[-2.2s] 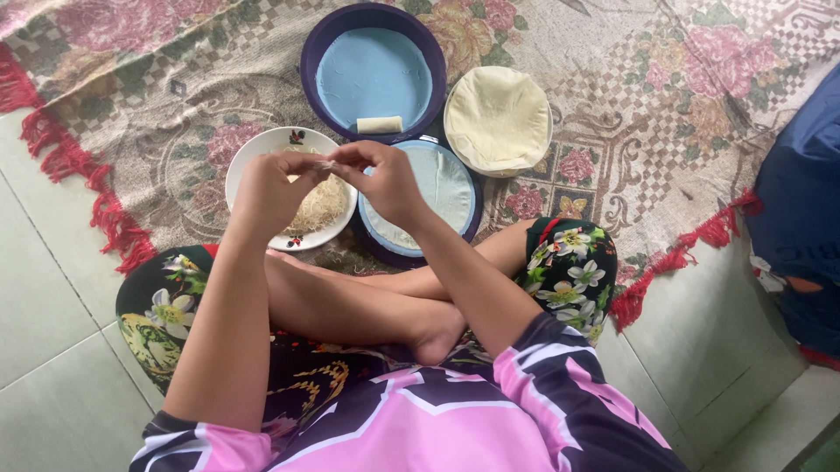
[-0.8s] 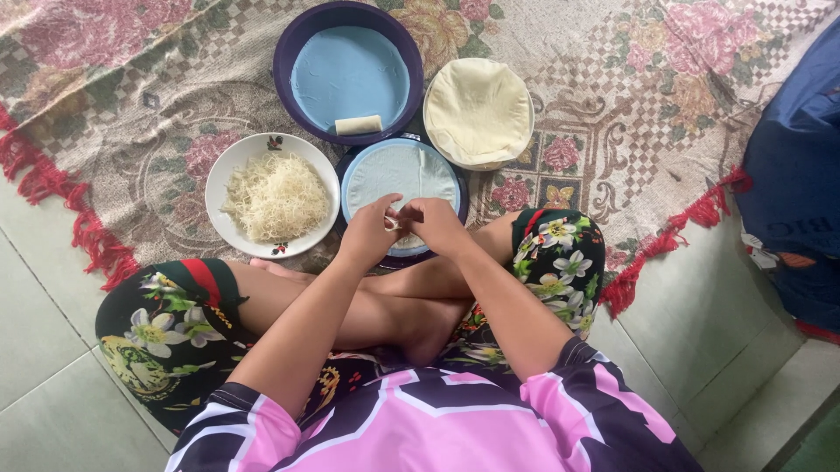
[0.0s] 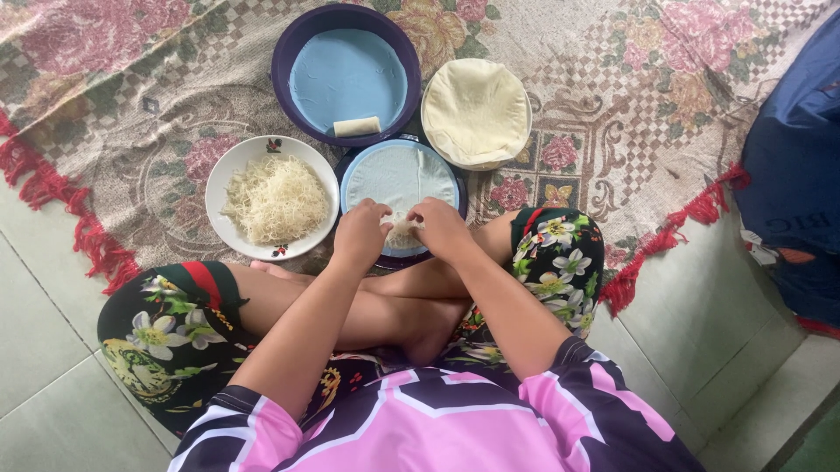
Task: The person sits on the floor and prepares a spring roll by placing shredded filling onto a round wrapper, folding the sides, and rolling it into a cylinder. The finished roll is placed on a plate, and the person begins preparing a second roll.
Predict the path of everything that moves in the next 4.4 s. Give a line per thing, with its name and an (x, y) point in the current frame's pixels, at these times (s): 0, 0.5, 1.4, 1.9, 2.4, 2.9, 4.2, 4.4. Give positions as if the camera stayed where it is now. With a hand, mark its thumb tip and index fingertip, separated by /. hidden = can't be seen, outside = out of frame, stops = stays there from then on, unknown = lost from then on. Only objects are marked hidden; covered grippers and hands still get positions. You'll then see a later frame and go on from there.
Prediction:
left hand: (389, 225)/(389, 216) (394, 245)/(394, 225) (396, 244)/(393, 219) (394, 238)/(392, 221) (398, 241)/(395, 225) (396, 239)/(394, 220) stops
right hand: (413, 228)/(409, 221) (410, 236)/(403, 202) (411, 234)/(401, 207) (415, 226)/(410, 222) stops

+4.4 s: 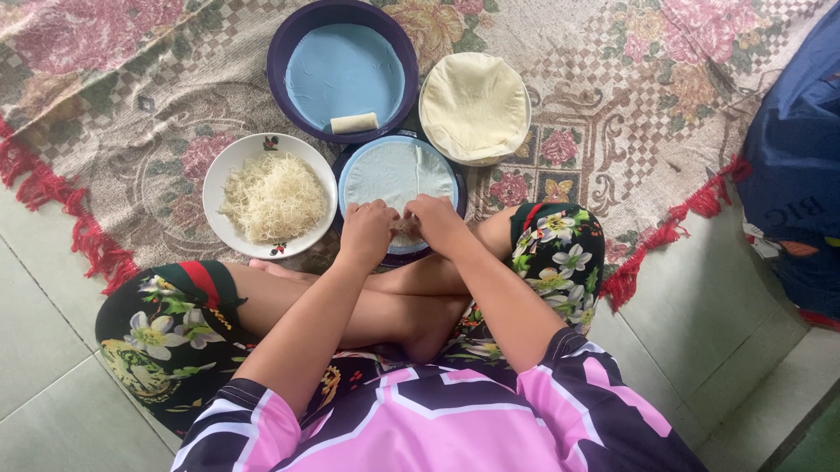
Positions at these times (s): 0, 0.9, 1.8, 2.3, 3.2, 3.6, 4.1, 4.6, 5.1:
pinch of shredded filling: hidden hidden hidden hidden hidden hidden hidden (276, 193) (255, 186)
left hand: (391, 233)/(392, 222) (391, 221)/(392, 213) (390, 231)/(393, 219) (394, 230)/(394, 225) (288, 198)/(292, 189) (278, 197)/(277, 198) (265, 198)/(267, 203) (278, 203)/(280, 188) (274, 197)/(277, 185)
right hand: (409, 224)/(406, 219) (409, 223)/(408, 210) (414, 225)/(408, 217) (414, 220)/(408, 224) (342, 205)/(340, 201) (292, 211)/(294, 205) (288, 202)/(293, 203) (275, 191)/(279, 195) (258, 184)/(254, 181)

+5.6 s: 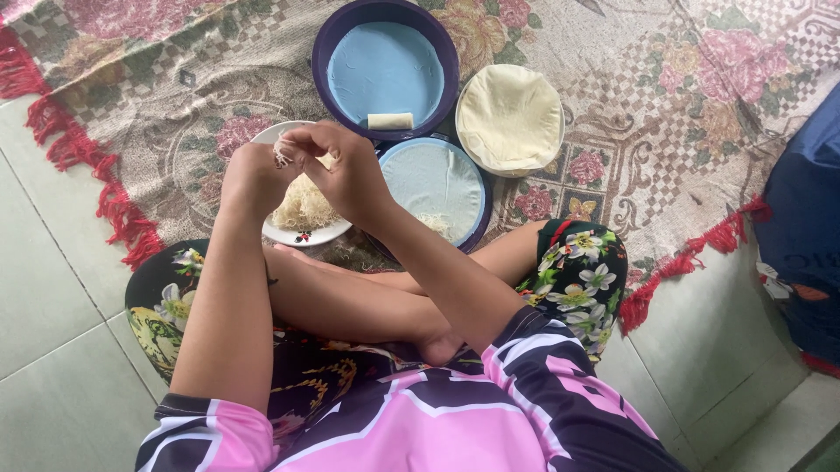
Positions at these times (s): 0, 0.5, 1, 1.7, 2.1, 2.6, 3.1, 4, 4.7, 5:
pinch of shredded filling: (283, 153) (330, 160) (471, 193) (444, 220) (438, 225) hidden hidden hidden hidden hidden
left hand: (300, 165)/(287, 175) (334, 168)/(332, 163) (467, 202)/(470, 193) (438, 222)/(440, 218) (429, 225)/(430, 222) (426, 226)/(424, 222) (418, 202)/(419, 203) (419, 235)/(419, 226) (420, 236)/(417, 219) (420, 240)/(424, 221)
right hand: (287, 151)/(282, 139) (337, 165)/(338, 159) (475, 192)/(477, 187) (451, 222)/(451, 222) (446, 221)/(444, 225) (450, 223)/(447, 223) (459, 224)/(454, 207) (443, 234)/(444, 226) (446, 234)/(450, 213) (440, 237)/(442, 221)

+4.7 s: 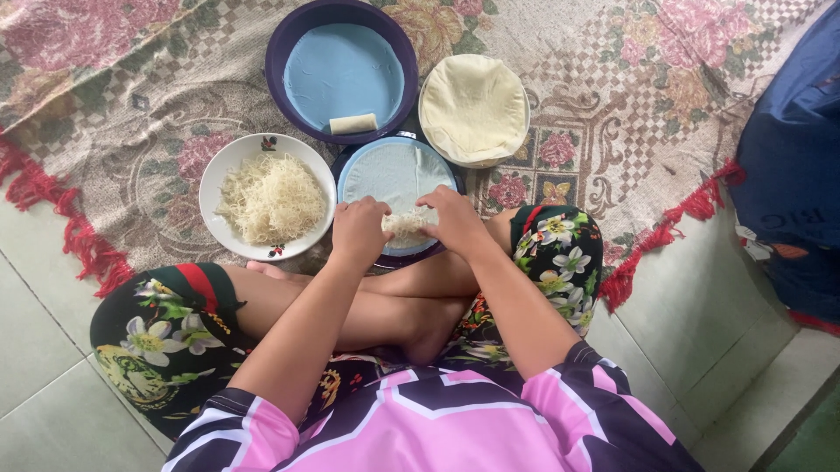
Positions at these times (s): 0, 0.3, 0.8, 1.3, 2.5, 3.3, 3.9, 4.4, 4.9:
right hand: (416, 229)/(419, 208) (413, 233)/(413, 217) (416, 231)/(411, 219) (409, 236)/(403, 217) (411, 231)/(408, 219) (408, 230)/(411, 222) (429, 210)/(416, 203) (428, 213)/(418, 209) (427, 226)/(417, 216)

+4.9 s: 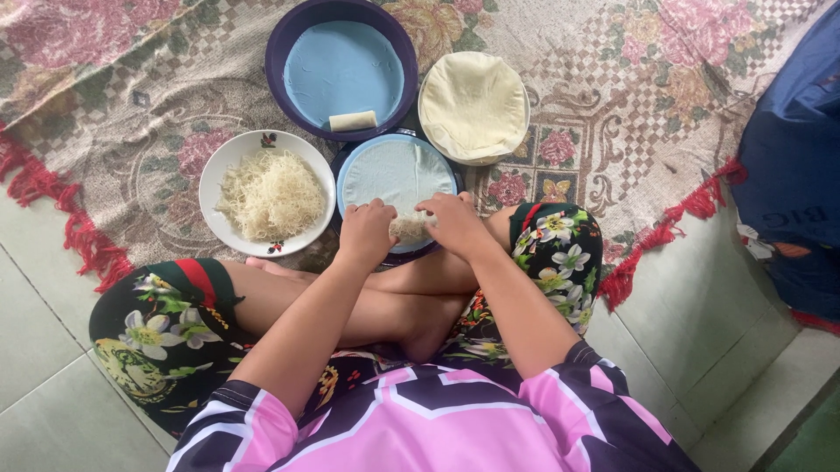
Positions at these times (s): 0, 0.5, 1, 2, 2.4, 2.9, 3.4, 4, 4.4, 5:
small clump of shredded filling: (409, 228) (412, 227) (417, 226) (404, 226) (404, 228) (391, 227) stops
pinch of shredded filling: hidden hidden hidden hidden hidden hidden hidden (293, 202) (280, 184) (377, 196)
left hand: (394, 240)/(392, 221) (404, 243)/(400, 219) (413, 232)/(404, 223) (391, 242)/(387, 216) (387, 235)/(390, 223) (340, 215)/(337, 199) (283, 201)/(283, 202) (276, 203)/(283, 210) (274, 193)/(276, 191) (374, 203)/(377, 199)
right hand: (427, 224)/(416, 213) (424, 223)/(423, 212) (427, 227)/(419, 222) (426, 221)/(420, 213) (411, 224)/(405, 222) (374, 208)/(374, 202) (304, 211)/(300, 200) (297, 202)/(298, 198) (280, 184)/(278, 183) (376, 197)/(376, 193)

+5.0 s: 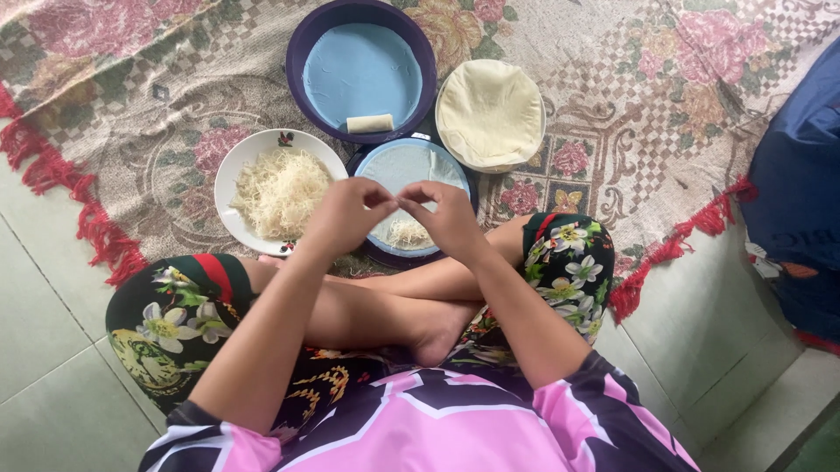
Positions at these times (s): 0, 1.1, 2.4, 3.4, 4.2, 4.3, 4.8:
left hand: (393, 206)/(395, 202) (404, 235)/(396, 229) (406, 243)/(402, 226) (444, 235)/(447, 223) (443, 216)/(411, 175) (436, 212)/(412, 177) (414, 210)/(405, 182)
right hand: (397, 201)/(396, 196) (416, 232)/(417, 229) (414, 237)/(413, 223) (455, 201)/(466, 195) (425, 197)/(423, 181) (417, 198)/(418, 179) (435, 191)/(425, 175)

